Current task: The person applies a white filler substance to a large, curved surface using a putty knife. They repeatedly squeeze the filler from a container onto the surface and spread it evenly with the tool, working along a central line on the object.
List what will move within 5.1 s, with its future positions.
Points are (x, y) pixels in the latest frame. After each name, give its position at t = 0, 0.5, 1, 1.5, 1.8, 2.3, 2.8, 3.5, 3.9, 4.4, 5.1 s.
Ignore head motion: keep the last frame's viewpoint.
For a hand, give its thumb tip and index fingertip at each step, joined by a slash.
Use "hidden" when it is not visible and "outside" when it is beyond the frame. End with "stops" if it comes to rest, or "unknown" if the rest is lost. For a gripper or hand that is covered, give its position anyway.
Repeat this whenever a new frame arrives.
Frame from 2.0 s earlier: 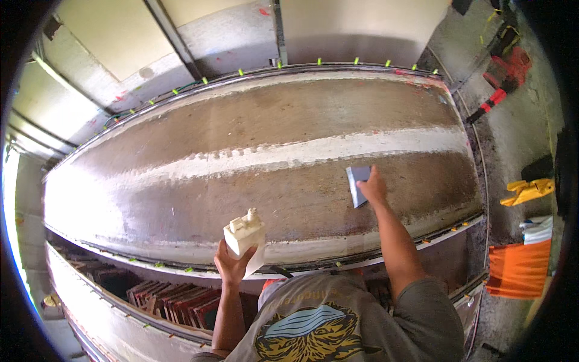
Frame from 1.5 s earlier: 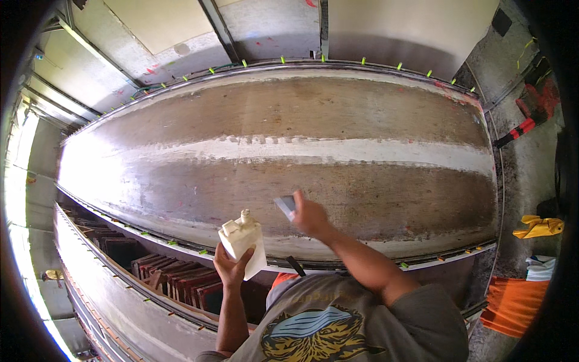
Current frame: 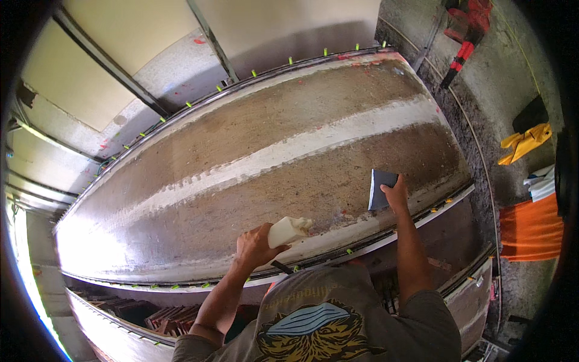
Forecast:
white plastic jug: (287, 232) (296, 226) (286, 190) (263, 192) (235, 224) (194, 241) (205, 243) (198, 249) (197, 255) (196, 258) (233, 246)
gray flat scraper: (382, 188) (382, 191) (381, 193) (347, 189) (297, 214) (250, 231) (332, 194) (338, 188) (254, 193) (233, 205) (286, 190)
left hand: (289, 247)/(273, 230) (298, 238)/(286, 223) (286, 204)/(274, 188) (271, 204)/(251, 193) (240, 234)/(224, 225) (201, 249)/(189, 240) (211, 250)/(200, 242) (203, 259)/(192, 249) (202, 263)/(192, 254) (202, 265)/(192, 256) (240, 254)/(225, 246)
right hand: (382, 186)/(397, 174) (383, 188)/(401, 178) (383, 190)/(397, 181) (346, 206)/(355, 188) (285, 221)/(287, 208) (250, 229)/(259, 216) (325, 208)/(331, 190) (322, 188)/(333, 180) (240, 195)/(243, 182) (233, 203)/(239, 186) (289, 188)/(298, 167)

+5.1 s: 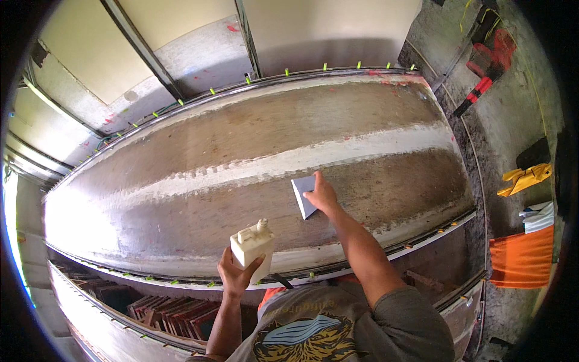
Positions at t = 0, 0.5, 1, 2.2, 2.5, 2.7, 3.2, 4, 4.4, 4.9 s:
white plastic jug: (252, 248) (268, 252) (269, 246) (197, 270) (193, 269) (192, 273) (197, 273) (200, 268) (208, 263) (248, 259)
gray flat scraper: (305, 195) hidden hidden (231, 188) (244, 201) (218, 196) (224, 205) (288, 193) (241, 226) (360, 197)
left hand: (261, 257)/(243, 247) (277, 261)/(258, 251) (276, 255)/(258, 245) (204, 280)/(192, 271) (200, 278)/(188, 270) (198, 282)/(187, 274) (204, 283)/(192, 275) (205, 278)/(194, 270) (215, 274)/(202, 262) (259, 267)/(242, 259)
right hand: (309, 193)/(320, 174) (376, 168)/(381, 159) (374, 162)/(379, 162) (228, 191)/(234, 185) (231, 201)/(234, 192) (213, 202)/(216, 189) (222, 202)/(234, 184) (286, 186)/(303, 170) (242, 221)/(252, 207) (364, 192)/(373, 181)

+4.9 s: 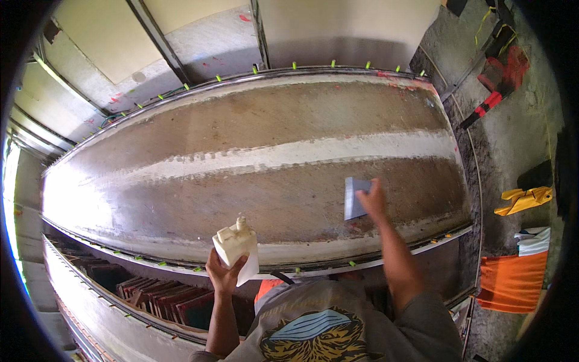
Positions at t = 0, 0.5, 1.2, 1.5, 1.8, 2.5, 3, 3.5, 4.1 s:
white plastic jug: (236, 247) (274, 246) (259, 255) (251, 254) (241, 259) (220, 268) (218, 270) (248, 254) (313, 249)
gray flat scraper: (356, 197) (383, 213) (302, 230) (331, 222) (380, 205) (361, 211) (283, 216) (331, 219) (362, 197)
left hand: (245, 256)/(230, 246) (286, 257)/(265, 246) (268, 268)/(251, 257) (259, 266)/(242, 253) (251, 269)/(235, 258) (228, 276)/(213, 266) (226, 277)/(213, 269) (258, 264)/(243, 254) (327, 254)/(305, 248)
right hand: (360, 192)/(371, 182) (387, 205)/(395, 194) (290, 237)/(296, 221) (333, 221)/(343, 214) (382, 209)/(389, 199) (356, 209)/(366, 200) (284, 214)/(292, 210) (337, 216)/(344, 208) (363, 193)/(368, 188)

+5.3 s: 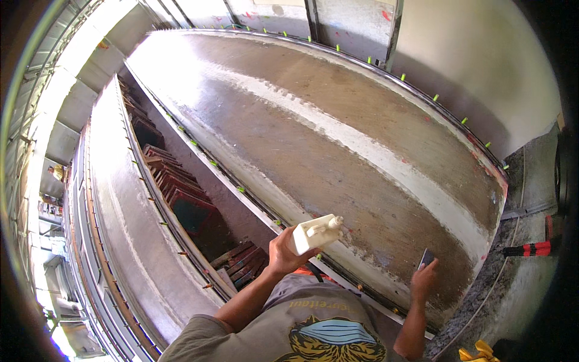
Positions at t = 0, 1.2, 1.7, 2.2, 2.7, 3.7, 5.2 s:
white plastic jug: (317, 234) (224, 188) (239, 192) (253, 203) (309, 229) (298, 221) (400, 260)
gray flat scraper: (425, 262) (264, 154) (334, 190) (335, 184) (390, 200) (353, 204) (432, 293)
left hand: (320, 250)/(302, 228) (225, 200)/(215, 183) (238, 204)/(232, 186) (255, 215)/(247, 199) (314, 244)/(304, 224) (303, 236)/(295, 215) (394, 265)/(400, 253)
right hand: (423, 266)/(438, 259) (266, 156)/(273, 146) (336, 195)/(357, 177) (335, 185)/(356, 173) (391, 198)/(409, 193) (346, 221)/(359, 206) (435, 296)/(448, 294)

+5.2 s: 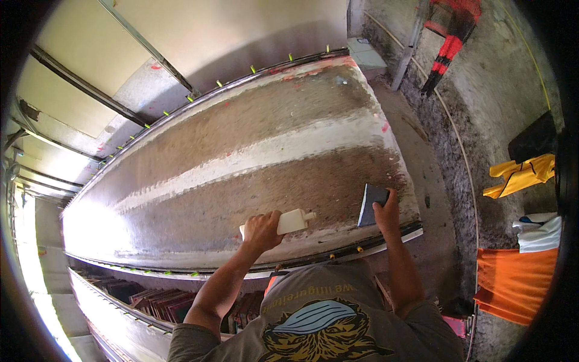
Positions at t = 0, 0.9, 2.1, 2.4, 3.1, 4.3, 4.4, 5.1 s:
white plastic jug: (285, 223) (287, 217) (195, 239) (182, 242) (175, 253) (201, 244) stops
gray flat scraper: (372, 205) (372, 205) (300, 207) (239, 213) (296, 203) (327, 203) (335, 199) (318, 168)
left hand: (285, 231)/(278, 218) (282, 227)/(279, 213) (202, 245)/(191, 237) (187, 249)/(179, 240) (181, 259)/(174, 252) (209, 254)/(199, 243) stops
right hand: (378, 203)/(389, 189) (376, 205)/(387, 190) (289, 215)/(291, 204) (241, 225)/(246, 214) (297, 214)/(303, 203) (329, 201)/(340, 186) (337, 196)/(349, 181) (298, 176)/(307, 166)

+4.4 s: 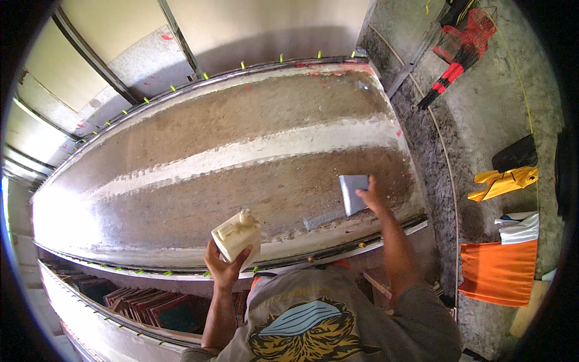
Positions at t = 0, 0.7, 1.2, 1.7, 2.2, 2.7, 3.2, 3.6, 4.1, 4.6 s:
white plastic jug: (236, 237) (232, 238) (232, 229) (254, 235) (245, 241) (233, 242) (252, 238) (325, 218) (369, 199) (377, 180)
gray flat scraper: (354, 193) (343, 162) (270, 175) (367, 156) (271, 194) (308, 213) (346, 200) (407, 187) (423, 199) (419, 204)
left hand: (249, 247)/(231, 236) (243, 248)/(225, 238) (243, 238)/(224, 227) (266, 244)/(246, 234) (259, 250)/(239, 238) (241, 254)/(226, 239) (260, 250)/(243, 234) (329, 233)/(309, 213) (371, 212)/(362, 195) (378, 194)/(367, 175)
right hand: (356, 190)/(366, 176) (323, 168)/(331, 159) (271, 177)/(281, 158) (361, 163)/(371, 152) (278, 193)/(286, 180) (315, 209)/(327, 197) (351, 198)/(363, 187) (408, 186)/(419, 179) (426, 198)/(436, 193) (420, 202)/(431, 197)

